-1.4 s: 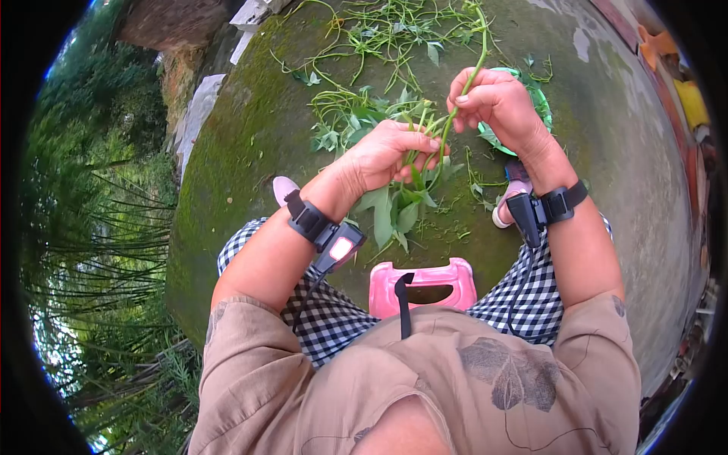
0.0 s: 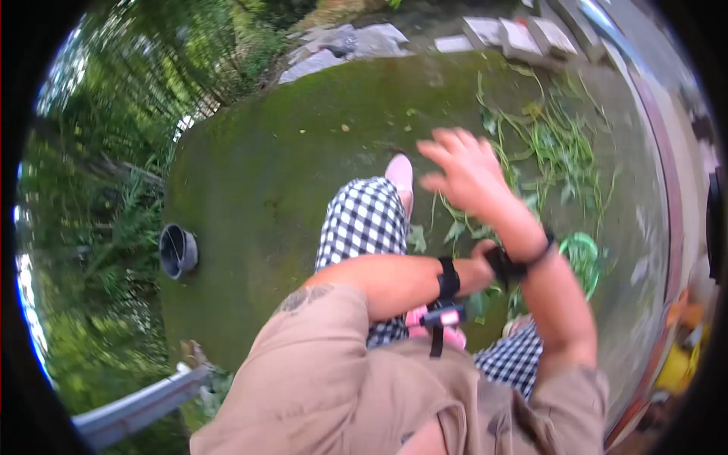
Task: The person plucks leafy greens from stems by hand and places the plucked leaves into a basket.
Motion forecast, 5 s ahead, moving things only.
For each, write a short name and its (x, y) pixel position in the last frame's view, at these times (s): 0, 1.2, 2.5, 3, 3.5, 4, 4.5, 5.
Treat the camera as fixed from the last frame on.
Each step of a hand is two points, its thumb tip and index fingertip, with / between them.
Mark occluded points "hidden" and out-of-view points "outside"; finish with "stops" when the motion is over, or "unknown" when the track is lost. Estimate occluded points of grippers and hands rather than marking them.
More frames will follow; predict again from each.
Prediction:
bunch of leafy green stems: (483, 290) (532, 275) (554, 257) (550, 262) (546, 259) (550, 235) (544, 259) (549, 268)
left hand: (512, 231)/(518, 232) (552, 256)/(553, 259) (557, 271)/(557, 269) (560, 272)/(555, 272) (565, 254)/(561, 258) (567, 213)/(567, 215) (560, 262)/(557, 262) (558, 271)/(555, 271)
right hand: (462, 103)/(475, 81) (545, 281)/(542, 289) (568, 284)/(565, 287) (568, 278)/(569, 280) (565, 262)/(566, 261) (564, 269)/(564, 267) (558, 276)/(561, 273) (558, 277)/(557, 275)

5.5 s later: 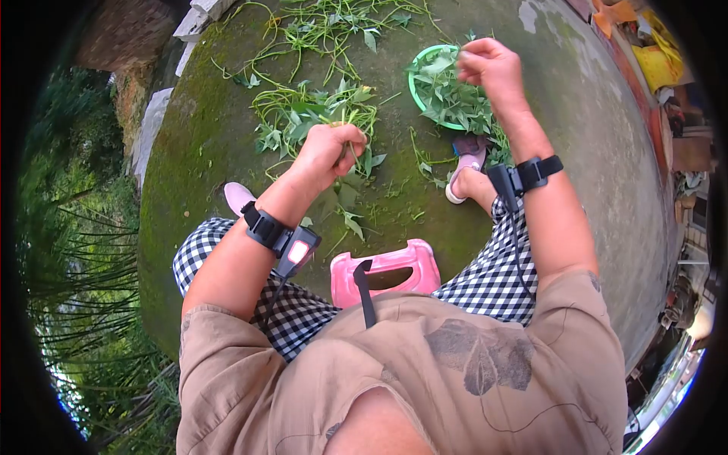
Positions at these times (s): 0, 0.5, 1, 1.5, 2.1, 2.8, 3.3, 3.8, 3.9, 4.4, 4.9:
bunch of leafy green stems: (344, 162) (345, 164) (347, 178) (351, 161) (333, 138) (331, 156) (302, 139) (344, 137) (346, 134) (356, 130) (359, 131)
left hand: (360, 136)/(359, 142) (354, 125)/(360, 131) (354, 145)/(367, 145) (342, 116)/(364, 115) (352, 139)/(351, 136) (347, 136)/(343, 142) (304, 118)/(307, 112) (363, 132)/(362, 135) (363, 131)/(361, 135) (368, 130)/(367, 133) (372, 128)/(369, 132)
right hand: (460, 57)/(461, 51) (372, 156)/(376, 162) (460, 87)/(475, 92) (351, 150)/(354, 153) (363, 142)/(369, 138) (370, 145)/(371, 141) (411, 131)/(413, 124) (372, 142)/(375, 136) (373, 140)/(377, 134) (380, 134)/(380, 131) (384, 134)/(383, 129)

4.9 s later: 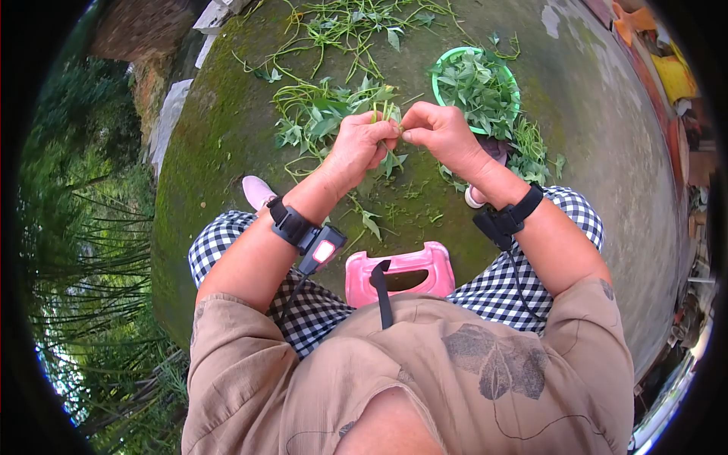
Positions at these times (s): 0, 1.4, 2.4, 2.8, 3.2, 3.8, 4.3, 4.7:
bunch of leafy green stems: (383, 131) (357, 149) (375, 135) (367, 133) (334, 64) (301, 87) (335, 102) (340, 101)
left hand: (397, 128)/(394, 132) (373, 158)/(373, 146) (375, 97)/(397, 102) (357, 84)/(385, 83) (307, 23)/(340, 14) (319, 77)/(317, 70) (356, 96)/(340, 102) (341, 72)/(341, 77)
right hand: (409, 135)/(408, 129) (455, 121)/(458, 119) unknown

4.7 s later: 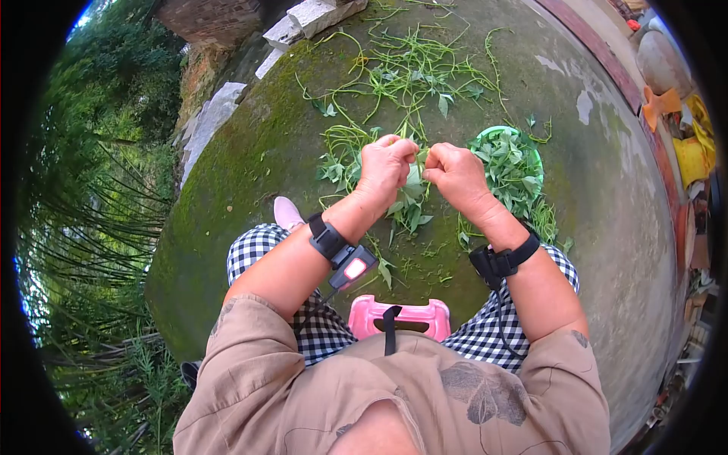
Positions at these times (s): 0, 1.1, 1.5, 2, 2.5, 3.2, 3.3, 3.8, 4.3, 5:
bunch of leafy green stems: (406, 168) (409, 183) (400, 205) (414, 202) (405, 198) (404, 193) (397, 194) (398, 185) (410, 193) (370, 169)
green leaf with stalk: hidden (428, 188) (470, 155) hidden hidden hidden hidden hidden hidden hidden
green leaf with stalk: hidden hidden hidden hidden hidden hidden hidden hidden (421, 210) (452, 206)
left hand: (413, 146)/(412, 150) (422, 171)/(419, 177) (418, 187)/(416, 192) (421, 173)/(426, 177) (414, 179)/(419, 178) (393, 153)/(410, 154) (383, 157)/(398, 158) (410, 183)/(410, 177) (415, 187)/(412, 193) (379, 158)/(381, 153)
right hand: (429, 171)/(435, 167) (434, 175)/(435, 172) (503, 140)/(504, 137) (442, 184)/(438, 189) (494, 179)/(497, 178) (420, 176)/(422, 175) (429, 164)/(428, 164) (428, 190)/(429, 187) (422, 189)/(428, 185) (454, 193)/(456, 189)

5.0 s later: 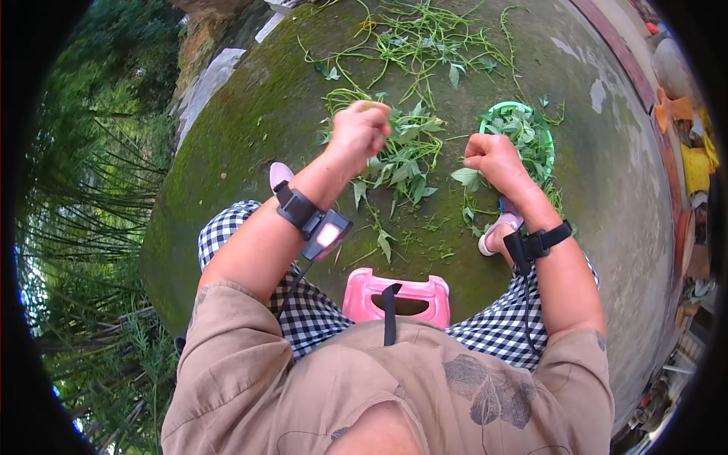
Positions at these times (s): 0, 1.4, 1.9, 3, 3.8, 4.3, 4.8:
bunch of leafy green stems: (373, 127) (422, 187) (399, 207) (413, 191) (415, 170) stops
green leaf with stalk: (465, 176) (458, 175) (535, 147) hidden hidden hidden hidden
left hand: (384, 116)/(387, 110) (439, 186)/(434, 189) (416, 175)/(423, 188) (413, 147)/(433, 151) (404, 129)/(423, 134) (430, 172)/(427, 168) (428, 163)/(426, 169)
right hand: (469, 162)/(471, 158) (484, 158)/(484, 155) (541, 145)/(550, 139) (441, 160)/(441, 154) (433, 153)/(432, 155) (437, 174)/(444, 171) (434, 165)/(441, 160)

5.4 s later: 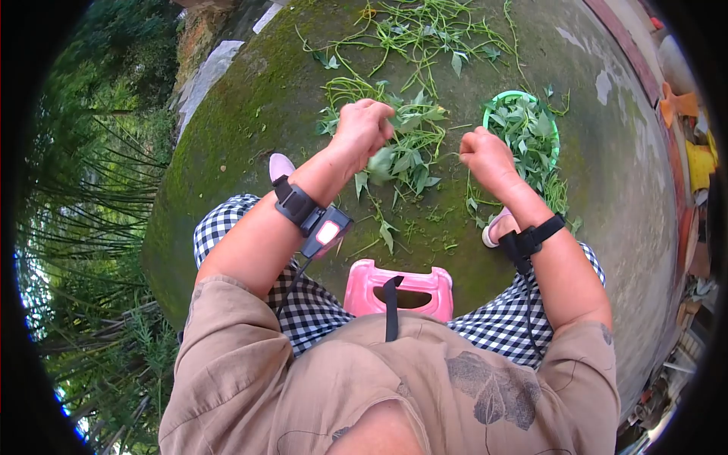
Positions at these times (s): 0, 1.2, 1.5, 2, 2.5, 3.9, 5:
bunch of leafy green stems: (379, 146) (408, 183) (408, 191) (417, 186) (413, 179) (415, 156) (428, 172)
green leaf with stalk: hidden (450, 150) (543, 130) hidden hidden hidden hidden
left hand: (387, 112)/(392, 114) (431, 169)/(430, 176) (422, 153)/(425, 157) (418, 145)/(423, 147) (393, 130)/(413, 143) (415, 136)/(420, 137) (438, 166)/(437, 172)
right hand: (465, 155)/(468, 153) (487, 138)/(485, 137) (543, 133)/(550, 129) (447, 176)/(448, 178) (445, 172)/(442, 163) (446, 175)/(450, 171) (447, 172)/(449, 168)

